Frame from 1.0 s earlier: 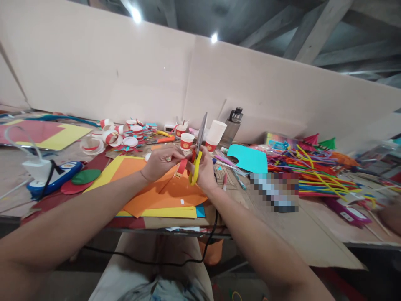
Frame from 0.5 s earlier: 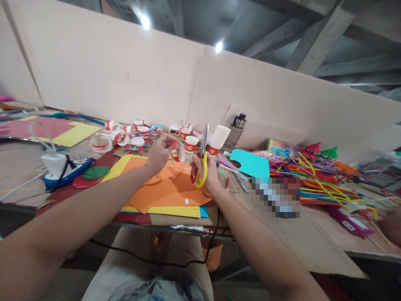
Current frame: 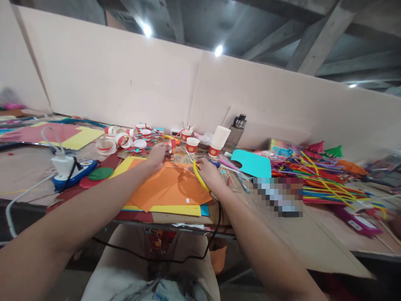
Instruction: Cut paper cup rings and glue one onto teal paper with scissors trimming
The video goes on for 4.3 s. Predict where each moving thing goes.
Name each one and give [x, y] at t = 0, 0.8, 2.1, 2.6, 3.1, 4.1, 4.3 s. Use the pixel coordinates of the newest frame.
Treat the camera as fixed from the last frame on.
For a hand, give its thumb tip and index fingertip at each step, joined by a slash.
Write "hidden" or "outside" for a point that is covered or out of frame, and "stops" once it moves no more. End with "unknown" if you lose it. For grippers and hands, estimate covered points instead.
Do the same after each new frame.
scissors with yellow and red handles: [195, 166] [193, 167] [192, 157] [184, 162] [180, 151] [163, 136] [163, 135]
red and white paper cup ring: [170, 147] [167, 142] [171, 153] [174, 161] [168, 150] [147, 136] [148, 136]
left hand: [173, 148]/[169, 148] [173, 144]/[168, 143] [179, 144]/[177, 154] [187, 156]/[180, 163] [181, 143]/[173, 150] [155, 124]/[151, 136] [153, 122]/[151, 135]
right hand: [190, 168]/[195, 164] [196, 171]/[198, 166] [191, 163]/[195, 157] [187, 172]/[186, 161] [199, 153]/[198, 151] [180, 160]/[181, 162] [193, 152]/[192, 155]

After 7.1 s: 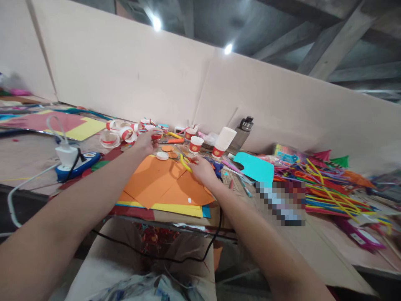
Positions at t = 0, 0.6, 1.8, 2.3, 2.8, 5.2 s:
scissors with yellow and red handles: [185, 159] [178, 150] [184, 153] [184, 153] [184, 153] hidden
red and white paper cup ring: [156, 136] [160, 138] [169, 152] [168, 150] [158, 120] [166, 135]
teal paper sheet with curved cutout: [256, 168] [256, 168] [252, 167] [237, 152] [206, 122] [201, 149]
left hand: [158, 134]/[158, 131] [163, 134]/[164, 132] [179, 145]/[179, 145] [178, 143]/[179, 143] [155, 120]/[154, 121] [175, 132]/[174, 137]
right hand: [187, 163]/[189, 162] [181, 154]/[185, 152] [257, 167]/[278, 165] unknown

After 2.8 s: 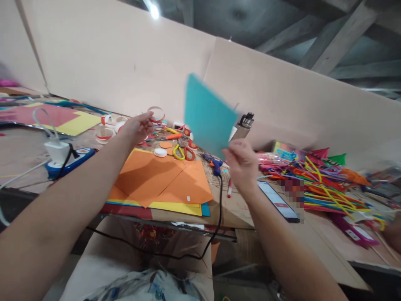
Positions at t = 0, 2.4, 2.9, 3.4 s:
red and white paper cup ring: [156, 115] [165, 131] [161, 136] hidden
teal paper sheet with curved cutout: [207, 117] [201, 146] [188, 155] [188, 152]
left hand: [153, 114]/[152, 116] [174, 128]/[173, 133] [169, 135]/[169, 137] unknown
right hand: [225, 149]/[220, 148] [204, 163]/[207, 152] [201, 169]/[201, 157] [211, 154]/[210, 162]

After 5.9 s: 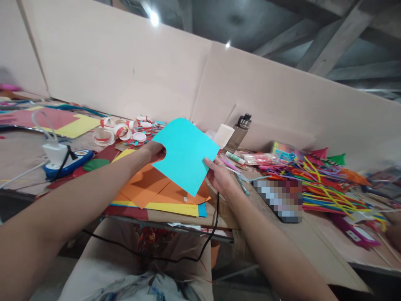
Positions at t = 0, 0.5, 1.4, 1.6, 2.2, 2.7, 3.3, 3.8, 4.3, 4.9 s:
teal paper sheet with curved cutout: [186, 154] [183, 175] [184, 184] [184, 184] [184, 184] [184, 184] [184, 184] [186, 187] stops
right hand: [204, 159]/[203, 156] [196, 169]/[200, 167] [194, 164]/[194, 159] [181, 165]/[182, 157] [173, 180]/[174, 160] [176, 168]/[177, 154] [174, 171]/[175, 171] [175, 171]/[176, 157] [173, 178]/[173, 163] [172, 178]/[170, 170]

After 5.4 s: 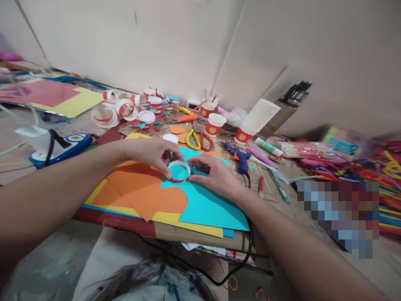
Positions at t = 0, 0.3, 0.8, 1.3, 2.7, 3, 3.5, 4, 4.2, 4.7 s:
red and white paper cup ring: [179, 171] [180, 172] [180, 172] [180, 172] [179, 154] stops
left hand: [171, 179]/[182, 165] [180, 151]/[180, 152] [177, 155]/[182, 148] [179, 151]/[181, 146] [180, 142]/[176, 149] [182, 146]/[182, 147] [178, 166]/[184, 152] stops
right hand: [187, 178]/[187, 163] [199, 164]/[198, 159] [199, 171]/[199, 163] [200, 169]/[199, 160] [182, 168]/[184, 142] [183, 164]/[185, 143] [183, 165]/[186, 143] [205, 146]/[204, 142] [193, 162]/[194, 152] [188, 167]/[188, 154]

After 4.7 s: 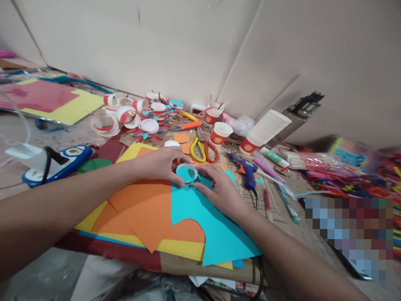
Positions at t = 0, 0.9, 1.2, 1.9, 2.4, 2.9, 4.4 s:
red and white paper cup ring: [187, 174] [187, 173] [187, 172] [187, 175] [187, 174] [187, 173] [177, 174]
left hand: [186, 186]/[192, 166] [185, 186]/[192, 167] [185, 186]/[191, 166] [185, 183]/[189, 167] [185, 184]/[189, 168] [182, 185]/[190, 165] [164, 185]/[177, 163]
right hand: [194, 184]/[193, 169] [192, 181]/[192, 168] [191, 181]/[192, 167] [240, 147]/[231, 147] [199, 174]/[200, 163] [188, 181]/[191, 167] [180, 191]/[185, 160]

